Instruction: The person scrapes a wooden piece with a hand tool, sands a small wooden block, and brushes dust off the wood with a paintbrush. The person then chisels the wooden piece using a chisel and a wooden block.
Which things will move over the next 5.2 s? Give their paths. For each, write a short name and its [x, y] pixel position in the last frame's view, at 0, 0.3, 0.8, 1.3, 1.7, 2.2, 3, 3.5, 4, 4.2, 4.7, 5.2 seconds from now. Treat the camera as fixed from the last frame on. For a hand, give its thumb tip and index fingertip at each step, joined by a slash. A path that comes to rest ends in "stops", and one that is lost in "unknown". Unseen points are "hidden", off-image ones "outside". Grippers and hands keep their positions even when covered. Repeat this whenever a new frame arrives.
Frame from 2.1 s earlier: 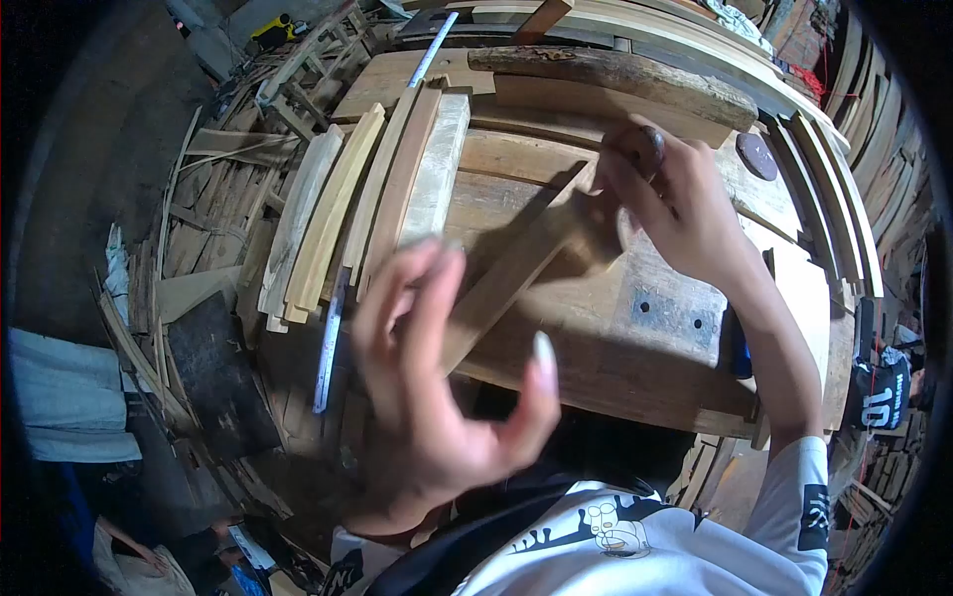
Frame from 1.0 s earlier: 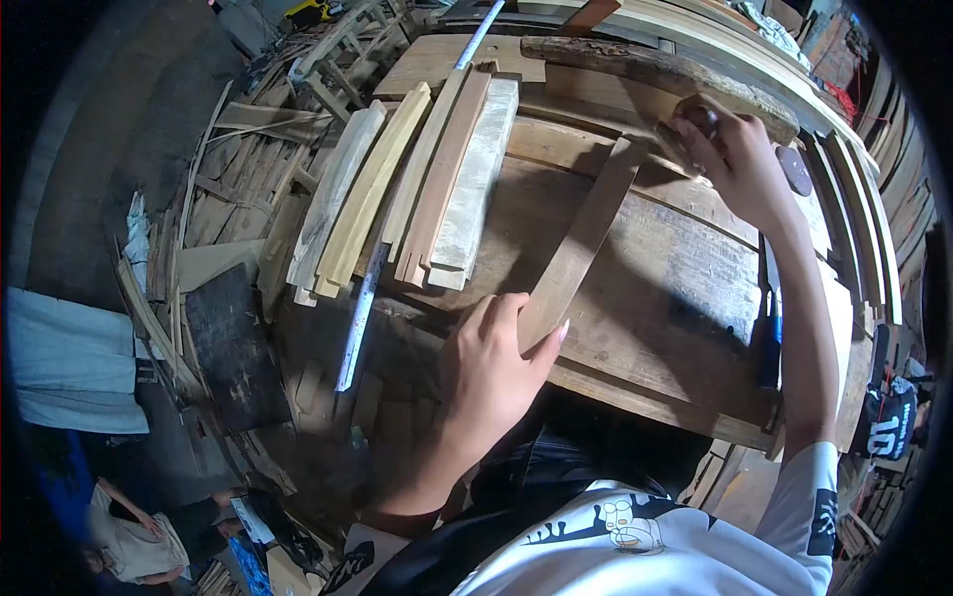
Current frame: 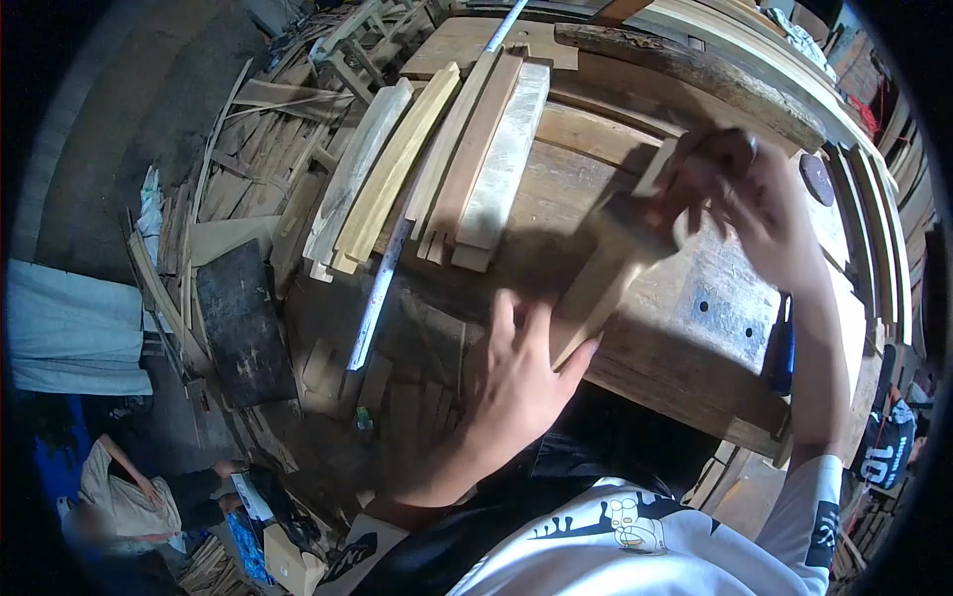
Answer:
paintbrush with orange wooden handle: [677, 194] [672, 211] [670, 232] [666, 266] [688, 215] [691, 225] [710, 191] [741, 161] [654, 255] [597, 242] [699, 250] [729, 245]
long wooden piece with tenon: [614, 261] [625, 276] [617, 290] [645, 279] [641, 280] [630, 290] [643, 284] [654, 281] [660, 289] [654, 271] [608, 267] [601, 254]
left hand: [589, 342]/[552, 301] [604, 348]/[571, 302] [596, 355]/[564, 317] [595, 356]/[568, 315] [598, 349]/[564, 328] [600, 354]/[562, 323] [592, 336]/[547, 307] [586, 351]/[551, 310] [686, 305]/[665, 259] [628, 249]/[611, 233] [716, 254]/[702, 242] [735, 251]/[712, 244]
right hand: [701, 172]/[679, 160] [680, 209]/[676, 164] [680, 223]/[668, 202] [668, 273]/[657, 247] [689, 209]/[681, 181] [700, 210]/[696, 199] [714, 184]/[714, 183] [734, 149]/[743, 149] [650, 266]/[681, 222] [714, 262]/[721, 174] [714, 273]/[725, 221] [717, 282]/[743, 234]

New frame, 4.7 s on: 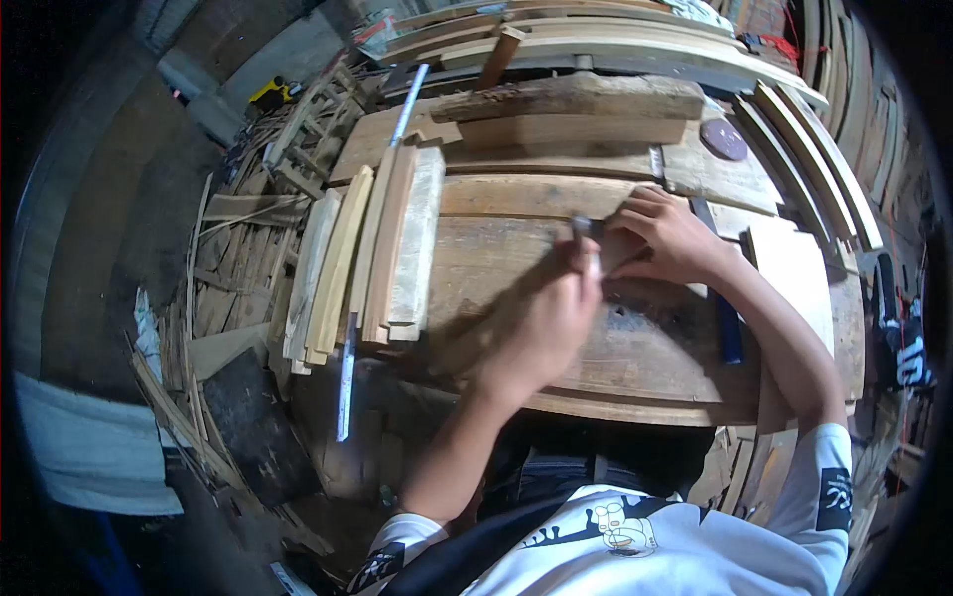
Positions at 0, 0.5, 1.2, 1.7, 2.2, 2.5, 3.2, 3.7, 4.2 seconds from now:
paintbrush with orange wooden handle: [573, 268] [595, 253] [596, 228] [595, 286] [559, 313] [549, 278] [523, 239] [598, 216] [638, 159]
long wooden piece with tenon: [529, 305] [526, 295] [537, 307] [549, 306] [549, 306] [549, 306] [544, 300] [582, 274] [578, 280]
left hand: [588, 265]/[578, 259] [601, 256]/[583, 259] [598, 246]/[577, 263] [607, 285]/[590, 265] [591, 293]/[575, 306] [578, 280]/[551, 295] [553, 233]/[531, 274] [619, 209]/[592, 225] [652, 160]/[647, 158]
right hand: [618, 278]/[615, 227] [622, 285]/[631, 232] [630, 294]/[615, 221] unknown

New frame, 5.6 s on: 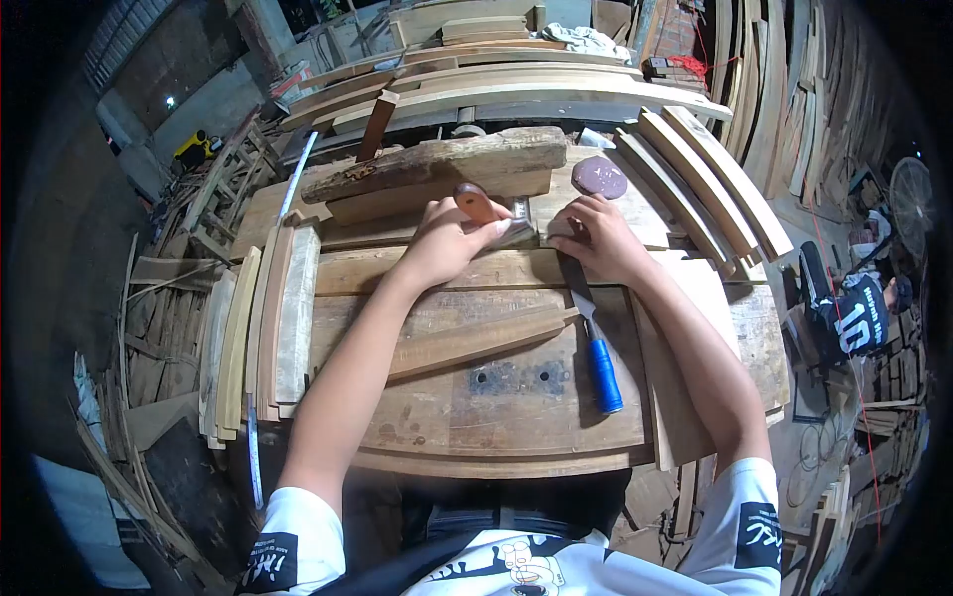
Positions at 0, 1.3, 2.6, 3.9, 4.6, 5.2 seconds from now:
paintbrush with orange wooden handle: [491, 216] [451, 235] stops
small wooden block: [603, 247] [608, 241] [612, 218] [562, 213] [594, 190] [598, 192]
left hand: [504, 224]/[508, 217] [540, 236]/[526, 218] [555, 194]/[542, 202] [498, 168]/[511, 182] [515, 173]/[513, 202] [534, 237]/[521, 232]
right hand: [556, 241]/[562, 221] [554, 230]/[564, 202] [565, 209]/[578, 177] [555, 211]/[556, 160] [581, 182]/[593, 142] [583, 177]/[599, 141]

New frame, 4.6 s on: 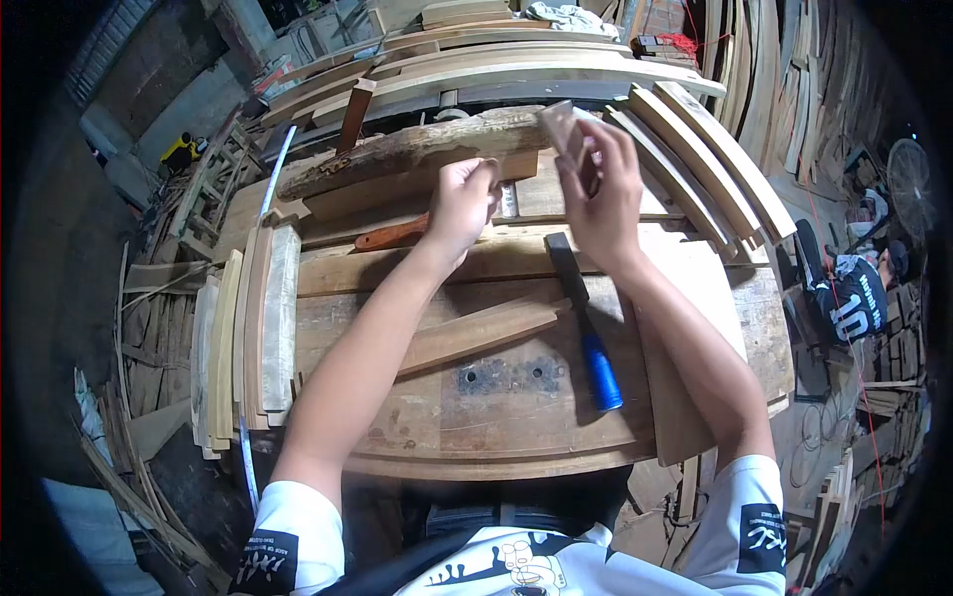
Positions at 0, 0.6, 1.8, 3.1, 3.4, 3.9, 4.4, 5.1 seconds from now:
small wooden block: [584, 171] [588, 174] [568, 193] [560, 198] [573, 188] [561, 197] stops
left hand: [496, 157]/[496, 188] [521, 223]/[507, 219] [525, 160]/[507, 150] [499, 142]/[494, 147] [494, 142]/[494, 162] [500, 141]/[496, 158] [488, 148]/[495, 160] [495, 151]/[509, 156]
right hand: [568, 163]/[581, 119] [571, 158]/[586, 118] [548, 175]/[545, 145] [538, 179]/[534, 158] [553, 162]/[546, 148] [537, 177]/[535, 156] [537, 180]/[540, 155] [539, 179]/[545, 151]

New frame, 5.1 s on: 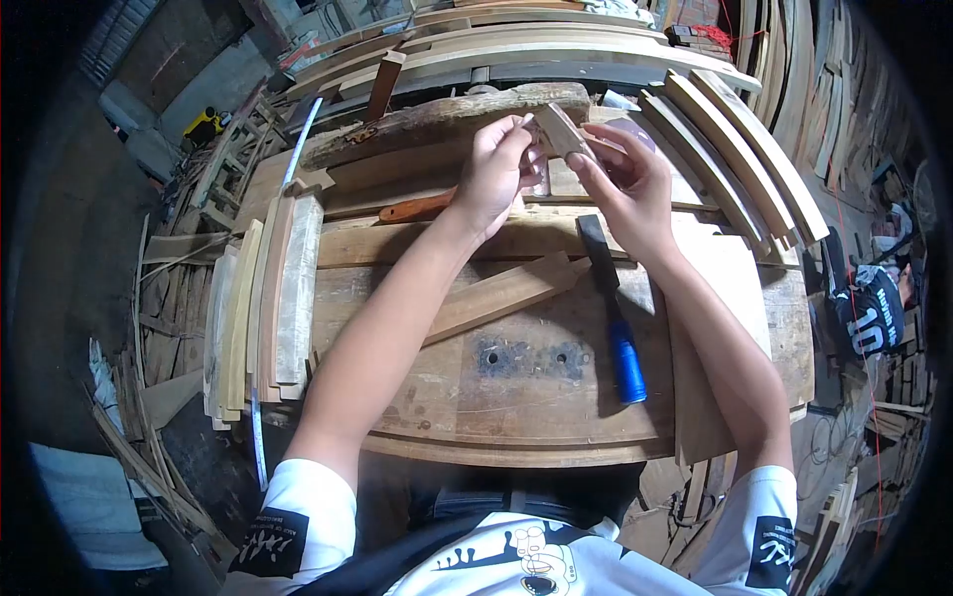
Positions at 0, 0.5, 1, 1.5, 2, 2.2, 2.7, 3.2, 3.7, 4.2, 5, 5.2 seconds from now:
paintbrush with orange wooden handle: [444, 203] [444, 203] [444, 203] [444, 203] [444, 203] [444, 203] [464, 209] [468, 202] [509, 195] [544, 191] [556, 188] [520, 179]
small wooden block: [593, 171] [623, 163] [625, 161] [625, 163] [623, 162] [628, 165] [636, 167] [635, 165] [634, 165] [640, 166] [648, 168] [647, 166]
left hand: [529, 125]/[544, 131] [551, 178]/[544, 177] [554, 180]/[537, 190] [548, 182]/[533, 201] [549, 175]/[533, 178] [521, 160]/[509, 162] [483, 218]/[446, 208] [488, 206]/[457, 193] [507, 199]/[502, 184] [536, 194]/[527, 198] [556, 194]/[550, 193] [523, 201]/[516, 202]
right hand: [575, 157]/[582, 129] [615, 138]/[615, 125] [621, 138]/[624, 123] [621, 138]/[624, 126] [620, 138]/[622, 123] [621, 140]/[626, 126] [626, 135]/[630, 123] [626, 134]/[629, 123] [624, 135]/[627, 126] [632, 133]/[635, 126] [645, 133]/[652, 126] [646, 131]/[649, 126]

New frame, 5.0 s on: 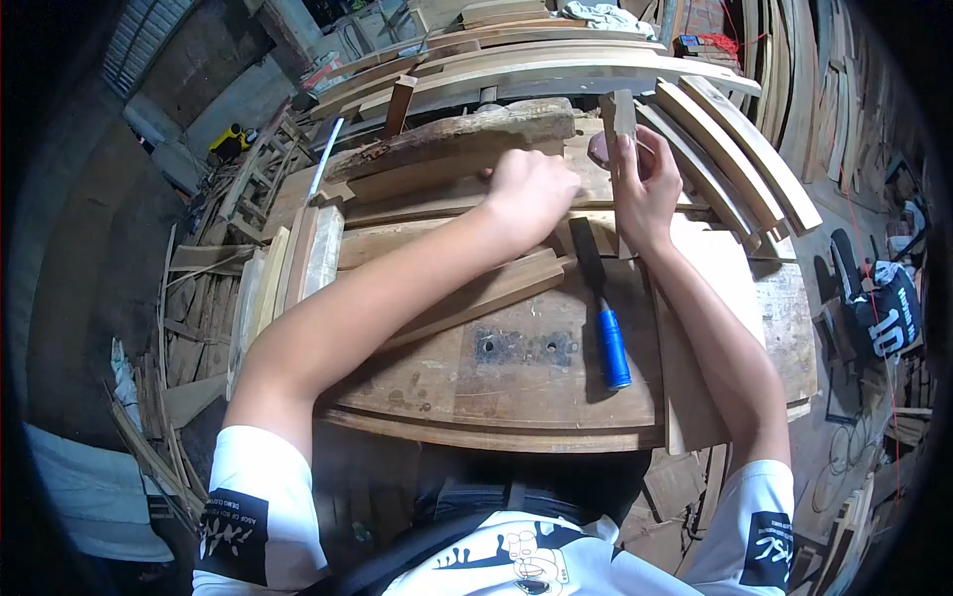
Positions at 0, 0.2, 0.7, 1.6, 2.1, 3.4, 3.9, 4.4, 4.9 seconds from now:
paintbrush with orange wooden handle: [539, 191] [509, 185] [610, 198] [589, 173] [460, 384] [440, 394] stops
small wooden block: [622, 168] [623, 166] [705, 108] [737, 327] [724, 321] stops
chisel with blue handle: [602, 301] [602, 301] [602, 301] [602, 301] [602, 301] [587, 325] [607, 329] [467, 358] [442, 372]
left hand: [543, 197]/[538, 197] [514, 205]/[509, 206] [604, 197]/[601, 190] [542, 195]/[551, 167] [474, 389]/[485, 358] [414, 367]/[406, 341] [439, 354]/[404, 326] [487, 399]/[417, 333] [489, 412]/[417, 333]
right hand: [620, 137]/[630, 131] [621, 135]/[627, 131] [726, 69]/[736, 75] [728, 296]/[744, 263] [608, 404]/[612, 353] [571, 398]/[591, 361] [597, 390]/[607, 352] [453, 412]/[465, 396] [410, 434]/[416, 438]

